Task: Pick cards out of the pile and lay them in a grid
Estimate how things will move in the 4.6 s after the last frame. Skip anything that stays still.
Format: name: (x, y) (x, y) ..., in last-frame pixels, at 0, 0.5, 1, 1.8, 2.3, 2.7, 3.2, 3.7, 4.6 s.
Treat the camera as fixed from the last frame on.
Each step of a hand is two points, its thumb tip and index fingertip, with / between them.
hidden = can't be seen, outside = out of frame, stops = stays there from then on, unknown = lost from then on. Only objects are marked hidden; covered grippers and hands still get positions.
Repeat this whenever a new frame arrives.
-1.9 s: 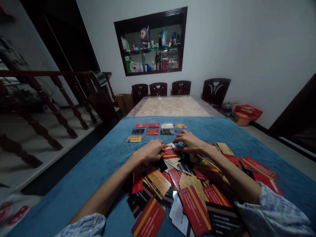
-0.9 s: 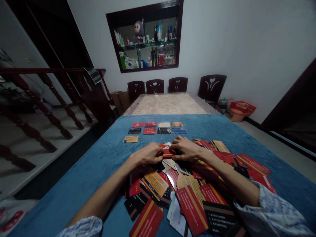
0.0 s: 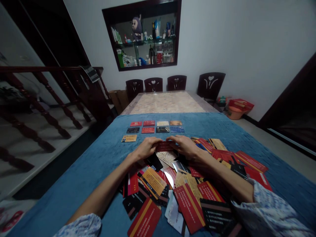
red card with yellow stripe: (165, 146) (164, 146) (164, 145) (164, 146) (160, 141) (155, 132) (150, 125) (148, 123) (148, 123)
left hand: (156, 145)/(164, 143) (157, 147)/(163, 142) (158, 150)/(163, 143) (158, 151)/(161, 144) (152, 146)/(158, 139) (148, 139)/(153, 133) (144, 130)/(148, 126) (143, 127)/(146, 125) (143, 126)/(146, 125)
right hand: (171, 143)/(166, 140) (171, 147)/(166, 141) (170, 150)/(167, 140) (169, 151)/(168, 142) (166, 146)/(166, 138) (160, 138)/(161, 132) (156, 129)/(157, 125) (154, 126)/(154, 123) (154, 126)/(153, 123)

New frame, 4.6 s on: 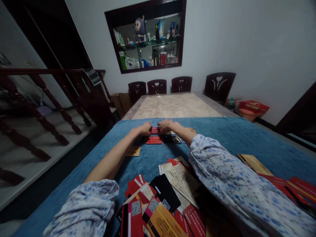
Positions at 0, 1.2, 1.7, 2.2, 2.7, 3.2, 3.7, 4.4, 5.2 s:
cream card with printed text: (182, 178) (182, 178) (182, 178) (182, 178) (182, 178) (182, 178) (182, 178) (181, 173) (180, 172)
left hand: (148, 134)/(150, 133) (149, 135)/(151, 134) (150, 136)/(153, 134) (150, 132)/(155, 126) (155, 139)/(161, 135) (169, 160)/(173, 156) (178, 181)/(178, 185) (186, 179)/(177, 177) (180, 173)/(175, 172)

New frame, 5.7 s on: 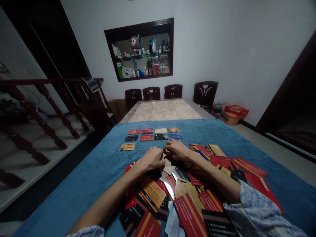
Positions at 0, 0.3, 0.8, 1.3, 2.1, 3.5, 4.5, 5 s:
cream card with printed text: (166, 159) (165, 153) (161, 149) (161, 148) (162, 146) (163, 142) (161, 128) (161, 129)
left hand: (162, 158)/(162, 161) (159, 154)/(160, 159) (154, 149)/(157, 154) (155, 147)/(158, 149) (156, 151)/(161, 144) (158, 148)/(159, 146) (156, 131)/(157, 131) (156, 132)/(157, 133)
right hand: (167, 154)/(164, 153) (165, 151)/(164, 151) (167, 147)/(164, 146) (168, 149)/(163, 143) (168, 149)/(164, 141) (170, 147)/(166, 139) (167, 132)/(166, 130) (166, 131)/(166, 130)

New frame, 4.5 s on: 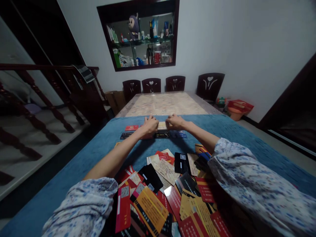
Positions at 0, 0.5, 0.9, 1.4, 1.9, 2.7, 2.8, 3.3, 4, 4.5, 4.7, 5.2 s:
red card with yellow stripe: (207, 192) (207, 192) (207, 192) (207, 192) (207, 192) (207, 192) (207, 192) (207, 192) (207, 192) (216, 190) (215, 186) (211, 180)
left hand: (156, 128)/(157, 128) (156, 129)/(157, 130) (156, 129)/(157, 131) (156, 130)/(157, 130) (155, 129)/(157, 130) (157, 135)/(163, 132) (157, 137)/(164, 134) (167, 150)/(174, 144) (195, 175)/(203, 174) (206, 199)/(204, 194) (207, 196)/(206, 189) (202, 185)/(198, 182)
right hand: (168, 129)/(168, 127) (167, 128)/(167, 127) (167, 128)/(167, 128) (166, 129)/(166, 126) (165, 128)/(165, 127) (176, 130)/(173, 126) (178, 130)/(175, 127) (192, 142)/(187, 138) (218, 177)/(212, 173) (227, 200)/(212, 181) (224, 197)/(208, 176) (220, 189)/(206, 171)

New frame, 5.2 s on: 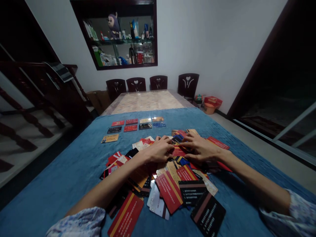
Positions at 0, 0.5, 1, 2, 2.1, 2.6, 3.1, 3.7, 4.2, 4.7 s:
red card with yellow stripe: (178, 151) (175, 146) (173, 142) (169, 136) (169, 136) (166, 131) (162, 135) (158, 136) stops
left hand: (173, 156)/(171, 155) (170, 150)/(168, 152) (167, 146)/(166, 149) (159, 138)/(163, 140) (159, 138)/(163, 140) (154, 135)/(161, 132) (157, 132)/(160, 131) (149, 136)/(155, 133) stops
right hand: (184, 156)/(177, 147) (181, 150)/(177, 145) (179, 146)/(175, 142) (177, 136)/(174, 135) (176, 135)/(174, 136) (169, 128)/(167, 127) (162, 130)/(161, 131) (164, 135)/(160, 132) stops

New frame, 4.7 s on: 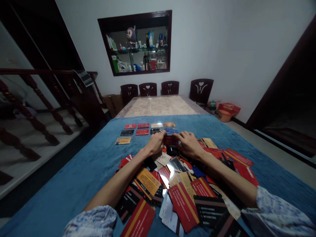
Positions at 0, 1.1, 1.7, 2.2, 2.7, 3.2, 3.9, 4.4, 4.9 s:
red card with yellow stripe: (171, 140) (164, 138) (153, 134) (147, 128) (144, 125) stops
left hand: (160, 142)/(166, 137) (157, 143)/(160, 136) (146, 138)/(149, 133) (141, 132)/(144, 128) (138, 128)/(141, 125) (137, 129)/(140, 127) (138, 130)/(141, 129) (138, 130)/(141, 128) (138, 128)/(143, 125)
right hand: (177, 143)/(173, 135) (170, 142)/(168, 134) (159, 138)/(157, 131) (152, 131)/(153, 127) (149, 128)/(149, 125) (148, 128)/(148, 126) (149, 128)/(148, 127) (149, 128)/(148, 126) (150, 127)/(149, 122)

